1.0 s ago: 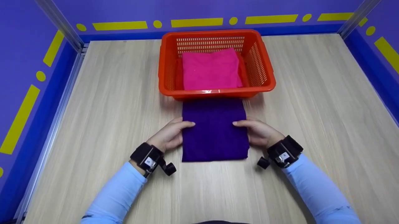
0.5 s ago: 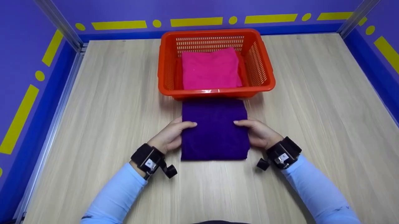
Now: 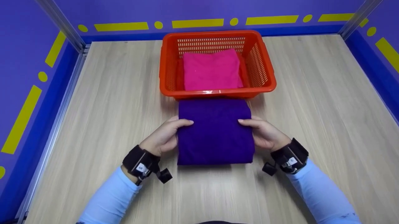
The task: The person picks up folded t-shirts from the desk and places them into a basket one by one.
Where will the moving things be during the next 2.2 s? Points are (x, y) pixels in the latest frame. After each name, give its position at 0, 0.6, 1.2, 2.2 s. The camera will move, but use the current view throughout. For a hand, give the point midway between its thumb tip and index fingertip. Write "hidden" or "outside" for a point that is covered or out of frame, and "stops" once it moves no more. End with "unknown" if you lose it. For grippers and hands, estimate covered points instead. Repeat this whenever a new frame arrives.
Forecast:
folded purple t-shirt: (216, 131) (219, 91) (212, 63) (212, 68)
left hand: (198, 122) (197, 90) (191, 64) (199, 77)
right hand: (237, 122) (246, 80) (236, 54) (237, 67)

